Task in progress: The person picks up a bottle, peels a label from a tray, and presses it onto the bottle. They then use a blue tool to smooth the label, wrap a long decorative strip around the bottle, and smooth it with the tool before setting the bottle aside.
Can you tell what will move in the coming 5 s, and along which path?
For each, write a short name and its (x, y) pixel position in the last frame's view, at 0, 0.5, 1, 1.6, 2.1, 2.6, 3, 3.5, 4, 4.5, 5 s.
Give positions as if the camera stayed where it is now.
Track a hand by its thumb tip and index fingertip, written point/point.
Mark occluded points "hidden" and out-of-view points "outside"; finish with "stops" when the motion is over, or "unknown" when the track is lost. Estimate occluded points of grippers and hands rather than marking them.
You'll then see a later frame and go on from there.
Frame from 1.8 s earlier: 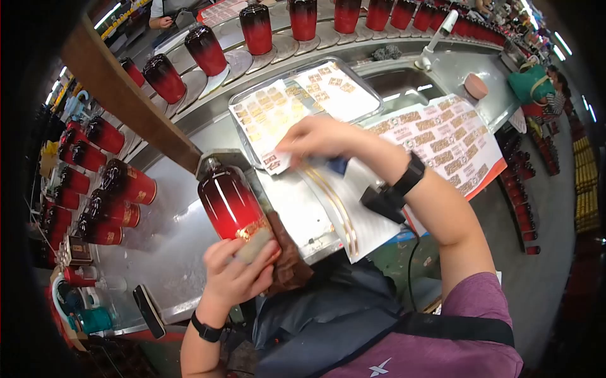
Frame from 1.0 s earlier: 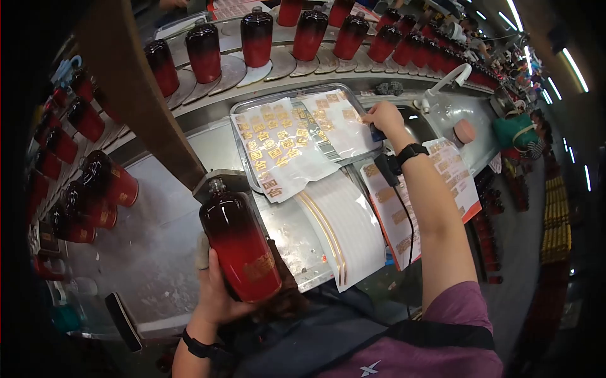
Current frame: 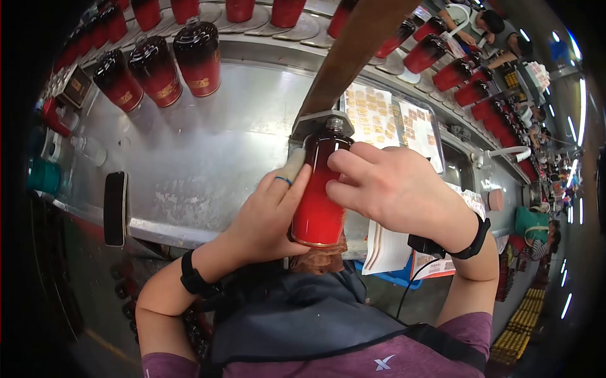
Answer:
red and black bottle with gold trim: (322, 192) (323, 187) (319, 186) (316, 182) (314, 180) (311, 177) (310, 177) (307, 175) (303, 172) stops
blue squeegee card: (418, 197) (373, 216) (360, 220) (357, 215) (354, 212) (351, 210) (352, 207) (353, 206) (345, 201) stops
square gold label: (378, 162) (332, 172) (331, 177) (327, 167) (325, 169) (322, 160) (322, 162) (319, 158) (313, 155) stops
left hand: (309, 241)/(307, 160) (324, 158)/(307, 134) (330, 173)/(301, 126) (325, 167)/(298, 121) (322, 168)/(296, 120) (318, 160)/(292, 116) (316, 153)/(293, 117) (316, 151)/(291, 110) (310, 147)/(288, 111) (307, 153)/(286, 105) (306, 145)/(285, 105)
right hand: (357, 198)/(352, 191) (340, 174)/(361, 136) (335, 180)/(347, 147) (334, 165)/(340, 142) (330, 170)/(337, 141) (327, 160)/(331, 136) (331, 160)/(335, 138) (327, 156)/(330, 134) (317, 153)/(325, 130) (315, 157)/(322, 128) (318, 151)/(323, 127)

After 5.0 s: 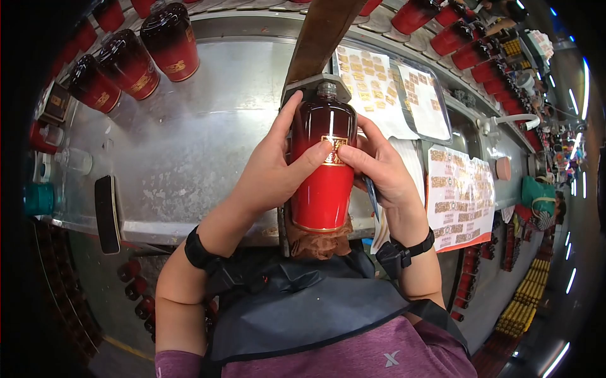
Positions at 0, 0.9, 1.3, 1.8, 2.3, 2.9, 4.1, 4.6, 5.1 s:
blue squeegee card: (371, 197) (370, 195) (369, 197) (371, 200) (374, 174) (354, 194) stops
left hand: (327, 144)/(299, 98) (323, 133)/(300, 98) (322, 132)/(304, 99) (326, 143)/(302, 94) (317, 138)/(297, 95) (318, 146)/(297, 103) stops
right hand: (340, 149)/(342, 116) (341, 147)/(343, 116) (338, 152)/(341, 113) (338, 162)/(345, 116) (391, 131)/(360, 132) (356, 188)/(361, 167) (361, 200)/(356, 203) (356, 202)/(352, 204) (356, 201)/(350, 203)

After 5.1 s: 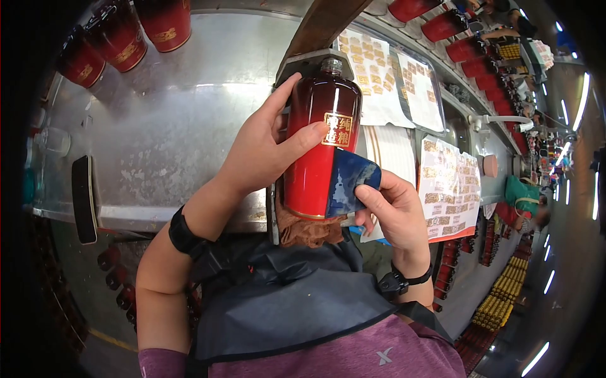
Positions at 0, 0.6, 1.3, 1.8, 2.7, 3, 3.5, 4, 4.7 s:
red and black bottle with gold trim: (320, 146) (322, 146) (322, 146) (318, 149) (315, 140) (312, 177) (81, 99) stops
red and black bottle: hidden hidden hidden hidden (502, 37) (502, 37) (502, 37) outside (480, 252)
blue squeegee card: (351, 181) (352, 182) (355, 181) (402, 90) (431, 97) (445, 101) (476, 51) (490, 77) (519, 185)
square gold label: (336, 130) (339, 129) (336, 130) (330, 137) (321, 140) (319, 171) (173, 117) (86, 91) (86, 91)
left hand: (322, 127)/(300, 81) (322, 127)/(300, 82) (318, 121)/(298, 81) (315, 123)/(302, 80) (327, 63)/(338, 82) (332, 87)/(344, 107) (64, 74)/(63, 68) unknown
right hand: (358, 187)/(350, 189) (359, 190)/(350, 185) (363, 188)/(355, 182) (406, 97)/(409, 88) (365, 171)/(351, 160) (453, 119)/(459, 93) (490, 42)/(479, 32) outside (499, 126)/(486, 105)

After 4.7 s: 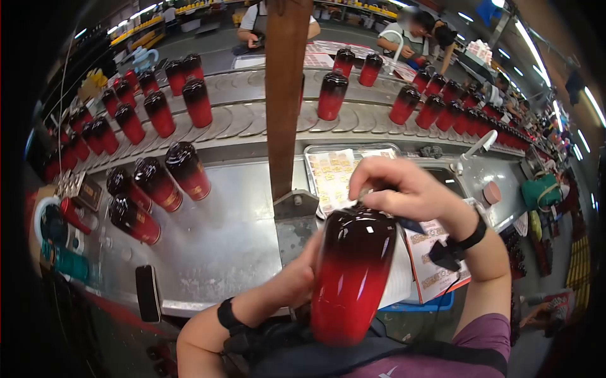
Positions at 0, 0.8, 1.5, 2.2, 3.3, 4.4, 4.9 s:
red and black bottle: (352, 274) (312, 248) (309, 246) (303, 245) stops
blue squeegee card: (409, 224) (345, 245) (407, 195) hidden (443, 191) (437, 187) (378, 256)
long gold character label: hidden (336, 208) (336, 208) (329, 211) hidden hidden (340, 245)
left hand: (308, 269)/(336, 218) (306, 256)/(279, 218) (312, 294)/(300, 237) (295, 276)/(274, 232) (290, 266)/(273, 231) (272, 245)/(265, 223) (302, 243)/(281, 212)
right hand: (367, 202)/(356, 195) (322, 217)/(314, 206) (390, 177)/(392, 182) (339, 234)/(334, 216) (435, 175)/(440, 174) (428, 176)/(432, 176) (359, 242)/(361, 237)

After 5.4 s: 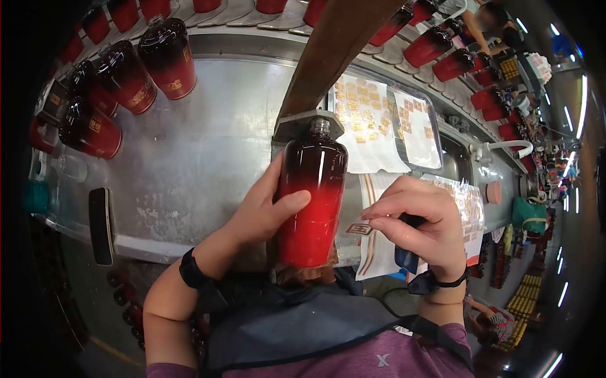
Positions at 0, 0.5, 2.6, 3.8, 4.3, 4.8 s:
red and black bottle: (311, 200) (310, 196) (293, 179) (279, 169) stops
blue squeegee card: (408, 248) (398, 244) (342, 182) (327, 174) (325, 177) (331, 184)
long gold character label: (359, 229) (334, 222) (280, 139) (274, 117) (275, 120) (284, 124)
left hand: (310, 194)/(305, 146) (300, 167)/(296, 135) (294, 192)/(266, 112) (280, 162)/(265, 110) (278, 149)/(267, 112) (284, 138)/(281, 112)
right hand: (374, 222)/(370, 213) (358, 212)/(356, 205) (306, 146)/(305, 136) (294, 138)/(293, 107) (294, 140)/(295, 108) (301, 139)/(310, 139)

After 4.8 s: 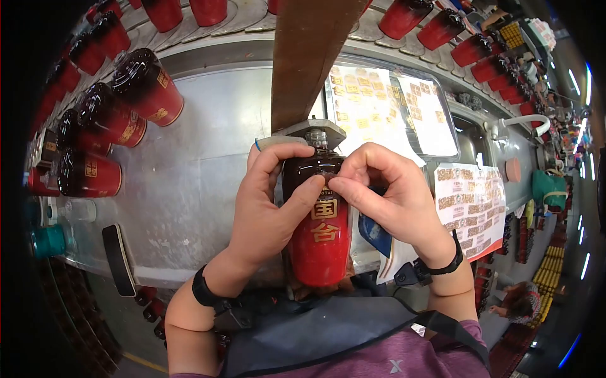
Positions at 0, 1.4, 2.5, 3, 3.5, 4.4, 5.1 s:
blue squeegee card: (375, 235) (379, 229) (380, 234) (377, 232) (377, 224) (382, 216) (385, 228)
left hand: (320, 186)/(310, 153) (317, 180)/(310, 154) (325, 190)/(312, 149) (318, 185)/(310, 151) (320, 177)/(311, 150) (313, 169)/(309, 150) (317, 173)/(312, 149)
right hand: (338, 187)/(348, 185) (344, 177)/(344, 154) (340, 197)/(342, 146) (335, 196)/(341, 145) (337, 185)/(340, 144) (349, 169)/(344, 147) (359, 176)/(347, 155)

